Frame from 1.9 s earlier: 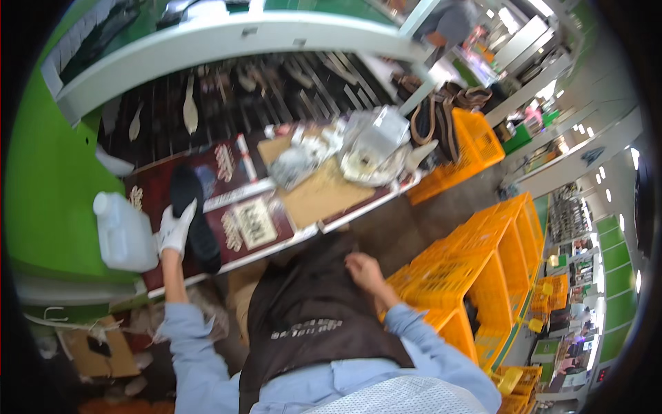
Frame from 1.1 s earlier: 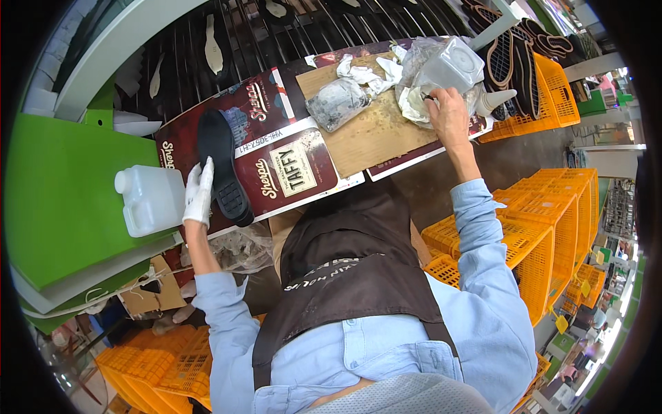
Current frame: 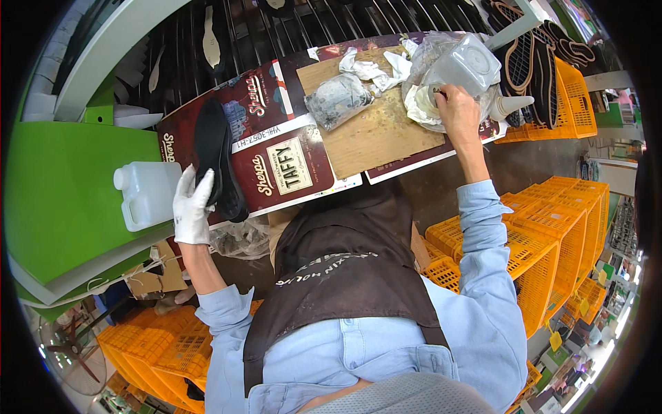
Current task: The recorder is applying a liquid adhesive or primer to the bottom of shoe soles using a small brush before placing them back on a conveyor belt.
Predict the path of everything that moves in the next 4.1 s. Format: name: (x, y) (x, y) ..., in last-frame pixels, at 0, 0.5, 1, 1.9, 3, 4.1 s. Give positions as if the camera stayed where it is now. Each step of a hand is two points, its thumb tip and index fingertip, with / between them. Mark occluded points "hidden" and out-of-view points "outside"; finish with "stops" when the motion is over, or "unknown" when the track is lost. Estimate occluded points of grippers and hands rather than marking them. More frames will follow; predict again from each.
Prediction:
black shoe sole: (212, 153) (220, 132) (335, 126) (334, 133) (316, 143) (309, 145)
small glue brush: (438, 93) (445, 94) (436, 84) (364, 87) (363, 48) (308, 94)
left hand: (210, 175)/(196, 167) (228, 176)/(235, 160) (345, 175)/(350, 162) (349, 186)/(352, 165) (316, 194)/(321, 166) (307, 181)/(313, 156)
right hand: (438, 95)/(443, 90) (451, 99)/(455, 90) (447, 88)/(445, 80) (374, 81)/(376, 74) (367, 41)/(368, 33) (315, 85)/(309, 77)

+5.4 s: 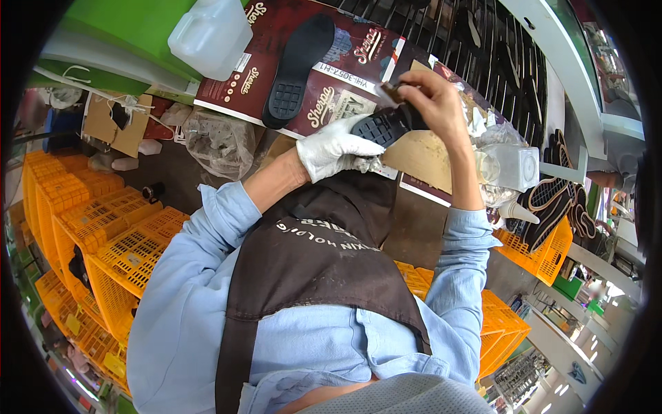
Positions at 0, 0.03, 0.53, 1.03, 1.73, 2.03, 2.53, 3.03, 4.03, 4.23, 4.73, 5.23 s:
black shoe sole: (399, 121) (400, 122) (404, 118) (411, 117) (417, 120) (420, 122) (424, 123) (424, 124) (419, 123) (415, 125) (402, 119) (400, 117)
small glue brush: (392, 93) (393, 94) (409, 88) (409, 120) (400, 150) (401, 156) (387, 158) (413, 143) (471, 107) (463, 104) (433, 93) (431, 75)
left hand: (377, 148)/(386, 130) (378, 150)/(386, 132) (381, 154)/(391, 134) (364, 118)/(391, 122) (362, 98)/(411, 121) (365, 102)/(414, 135) (364, 102)/(411, 136) (367, 103)/(421, 136) (382, 133)/(397, 127) (372, 130)/(392, 125) (344, 118)/(370, 120) (345, 116)/(371, 119)
right hand: (400, 102)/(395, 93) (403, 98)/(399, 88) (422, 99)/(426, 88) (420, 135)/(426, 125) (407, 173)/(414, 162) (404, 175)/(411, 163) (394, 176)/(399, 164) (411, 166)/(420, 156) (472, 108)/(476, 105) (474, 105)/(477, 101) (448, 85)/(449, 78) (435, 76)/(434, 67)

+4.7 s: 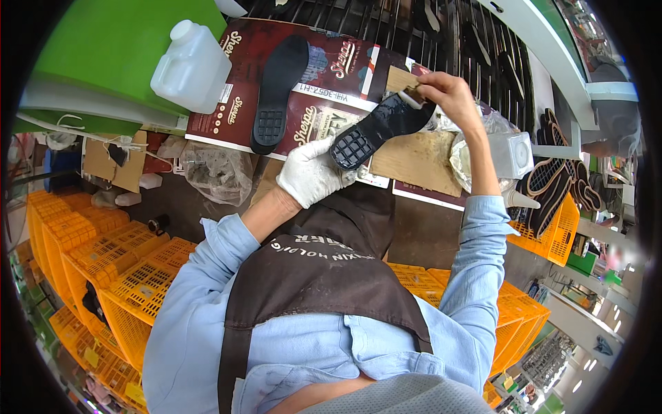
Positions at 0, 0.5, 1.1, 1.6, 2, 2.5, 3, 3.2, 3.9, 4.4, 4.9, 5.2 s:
black shoe sole: (383, 127) (381, 126) (375, 130) (382, 127) (368, 114) outside hidden hidden hidden hidden hidden hidden
small glue brush: (413, 95) (407, 77) (382, 98) (407, 68) (482, 140) (479, 177) (469, 187) (465, 186) (452, 183) (459, 184) (458, 175) (471, 177)
left hand: (326, 135)/(353, 133) (327, 133)/(353, 132) (325, 133)/(351, 130) (323, 139)/(350, 129) (310, 155)/(340, 128) outside unknown
right hand: (427, 84)/(426, 77) (411, 78)/(409, 69) (387, 88)/(388, 78) (421, 71)/(421, 61) (492, 147)/(494, 140) (490, 185)/(491, 180) (479, 192)/(480, 188) (475, 193)/(475, 188) (463, 188)/(465, 184) (471, 193)/(470, 184) (469, 183)/(467, 172) (479, 180)/(474, 169)

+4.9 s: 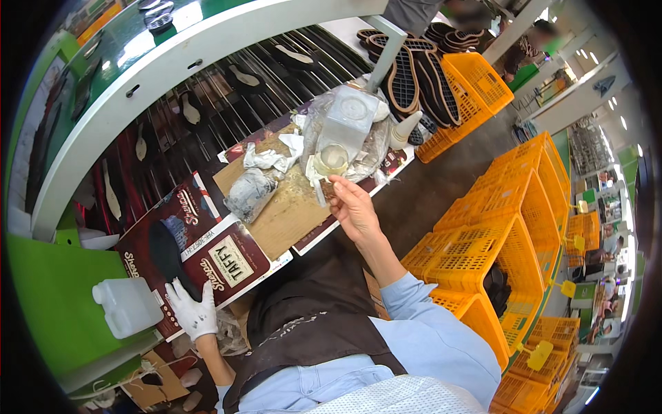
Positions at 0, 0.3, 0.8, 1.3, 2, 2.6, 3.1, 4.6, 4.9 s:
black shoe sole: (171, 263) (171, 263) (171, 263) (170, 264) (163, 274) (238, 231) (253, 233) (243, 240) (241, 242)
small glue brush: (325, 190) (334, 179) (332, 151) (332, 154) (342, 148) (338, 145) (251, 191) (254, 157) (248, 169)
left hand: (203, 284)/(173, 278) (200, 286)/(173, 283) (196, 286)/(173, 282) (200, 289)/(173, 284) (163, 303)/(165, 291) (260, 267)/(260, 250) (280, 271)/(281, 252) (262, 281)/(262, 261) (258, 283)/(259, 263)
right hand: (337, 185)/(330, 178) (342, 174)/(331, 170) (333, 152)/(334, 145) (331, 155)/(335, 148) (344, 151)/(345, 141) (345, 149)/(342, 141) (265, 189)/(257, 181) (257, 145)/(257, 138) (244, 156)/(241, 149)

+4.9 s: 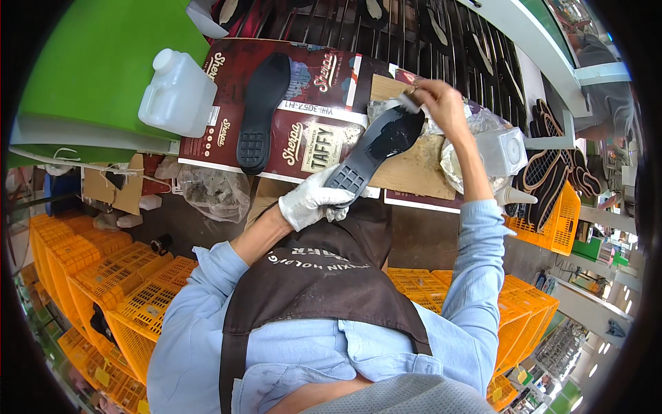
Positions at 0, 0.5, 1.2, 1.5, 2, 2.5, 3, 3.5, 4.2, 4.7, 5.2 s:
black shoe sole: (373, 149) (366, 154) (370, 146) (366, 152) (362, 154) (359, 157) (362, 160) (365, 152) (375, 155) (384, 156) (391, 152)
small glue brush: (411, 100) (379, 125) (412, 96) (377, 115) (370, 124) (361, 128) (354, 133) (376, 168) (373, 181) (373, 192) (373, 193)
left hand: (350, 193)/(359, 177) (350, 190)/(360, 177) (351, 185)/(361, 171) (351, 185)/(360, 160) (351, 182)/(359, 162) (350, 181)/(359, 162) (354, 193)/(360, 170) (349, 194)/(357, 173) (329, 151)/(364, 155) (339, 151)/(382, 168) (345, 149)/(389, 172)
right hand: (420, 89)/(420, 81) (394, 104)/(390, 96) (419, 91)/(420, 84) (386, 105)/(385, 98) (378, 107)/(375, 101) (372, 123)/(369, 111) (365, 127)/(363, 117) (394, 172)/(392, 159) (389, 193)/(389, 181) (390, 208)/(391, 198) (383, 214)/(381, 204)

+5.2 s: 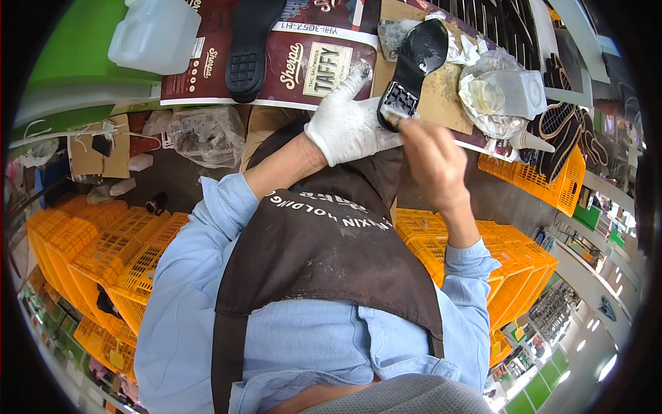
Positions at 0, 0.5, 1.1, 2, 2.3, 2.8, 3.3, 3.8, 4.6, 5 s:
black shoe sole: (412, 72) (416, 77) (417, 68) (406, 75) (394, 74) (386, 68) (385, 66) (385, 63) (379, 66) (378, 66)
small glue brush: (394, 116) (376, 138) (390, 120) (441, 53) (440, 39) (433, 35) (412, 30) (406, 13) (387, 34) (377, 32)
left hand: (357, 68)/(410, 95) (355, 68)/(412, 108) (356, 72)/(407, 101) (356, 94)/(385, 98) (339, 89)/(365, 82) (316, 82)/(346, 75) (317, 78)/(352, 67) stops
right hand: (405, 141)/(405, 128) (398, 150)/(396, 136) (410, 124)/(412, 109) (458, 49)/(460, 43) (458, 38)/(460, 33) (447, 33)/(444, 26) (426, 22)/(422, 13) (420, 7)/outside (398, 23)/(391, 16) (391, 21)/(384, 14)

